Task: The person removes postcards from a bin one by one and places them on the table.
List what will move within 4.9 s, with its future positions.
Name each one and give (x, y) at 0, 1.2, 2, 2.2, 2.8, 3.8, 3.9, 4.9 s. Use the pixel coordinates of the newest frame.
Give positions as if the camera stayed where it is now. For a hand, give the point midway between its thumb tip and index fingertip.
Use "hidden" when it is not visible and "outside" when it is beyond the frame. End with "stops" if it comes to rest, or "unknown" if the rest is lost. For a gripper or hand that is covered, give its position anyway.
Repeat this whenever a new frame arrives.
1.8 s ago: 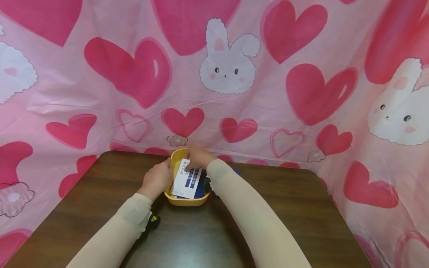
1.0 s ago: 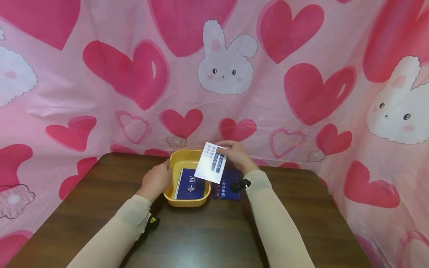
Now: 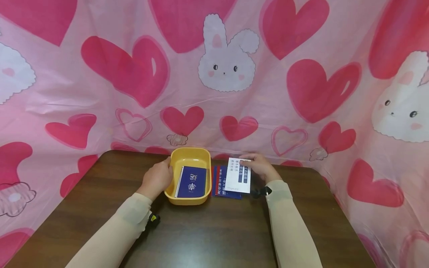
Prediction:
white postcard with blue text bars: (239, 176) (230, 182) stops
right hand: (239, 162) (234, 171) (233, 169) (232, 166) (210, 157) (186, 173) (187, 174) (188, 158)

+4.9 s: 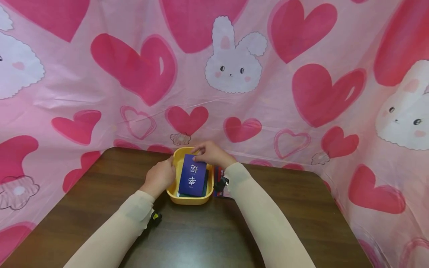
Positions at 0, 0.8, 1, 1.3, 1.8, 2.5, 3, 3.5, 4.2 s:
blue postcard with two characters (幸运): (192, 175) (222, 162) (230, 166) (239, 171) (243, 181) (242, 182) (241, 182) stops
right hand: (191, 157) (228, 147) (232, 149) (237, 154) (239, 165) (237, 170) (237, 172) (236, 170) (233, 164)

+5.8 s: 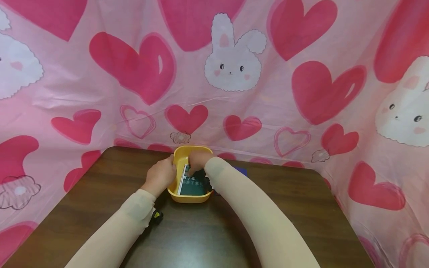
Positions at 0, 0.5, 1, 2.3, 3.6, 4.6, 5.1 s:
dark green postcard: (194, 183) (195, 181) (196, 175) (242, 165) (241, 179) stops
right hand: (186, 173) (191, 170) (193, 159) (242, 148) (240, 166) (234, 168) (236, 163)

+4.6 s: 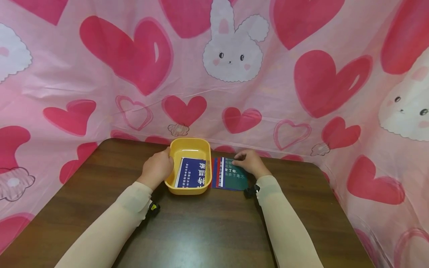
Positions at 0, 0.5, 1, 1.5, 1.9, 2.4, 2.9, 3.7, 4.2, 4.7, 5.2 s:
blue postcard with bold and small text (保持温柔): (192, 173) (192, 173) (192, 173) (192, 173) (191, 175) (191, 175) (190, 175) (191, 161) (219, 152) (244, 158) (246, 173)
right hand: (233, 162) (234, 157) (222, 151) (187, 150) (183, 163) (188, 165) (188, 164) (192, 144) (221, 134) (241, 141) (242, 160)

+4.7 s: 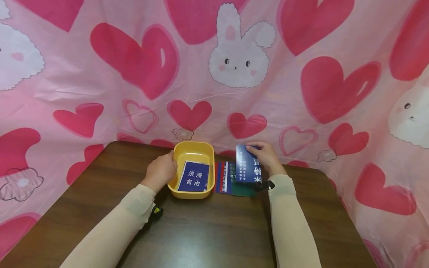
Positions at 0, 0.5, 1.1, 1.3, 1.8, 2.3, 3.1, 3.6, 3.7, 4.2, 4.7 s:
blue postcard with bold and small text (保持温柔): (249, 164) (250, 179) (245, 179) (244, 178) (239, 179) (240, 179) (235, 177) stops
right hand: (246, 146) (247, 165) (242, 166) (241, 163) (239, 165) (240, 164) (225, 152) (193, 154) (189, 159) (190, 171) (191, 167)

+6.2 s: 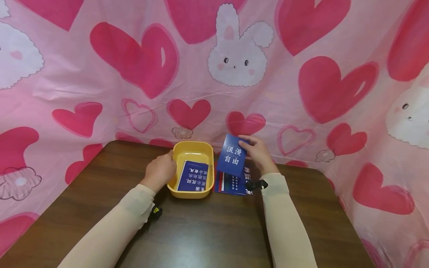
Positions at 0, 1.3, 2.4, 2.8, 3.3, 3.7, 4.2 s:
blue postcard with four characters (浪漫自由): (233, 155) (245, 176) (241, 177) (239, 180) (239, 180) (239, 180) hidden
right hand: (239, 139) (245, 164) (244, 167) (244, 160) (230, 152) (203, 149) (186, 160)

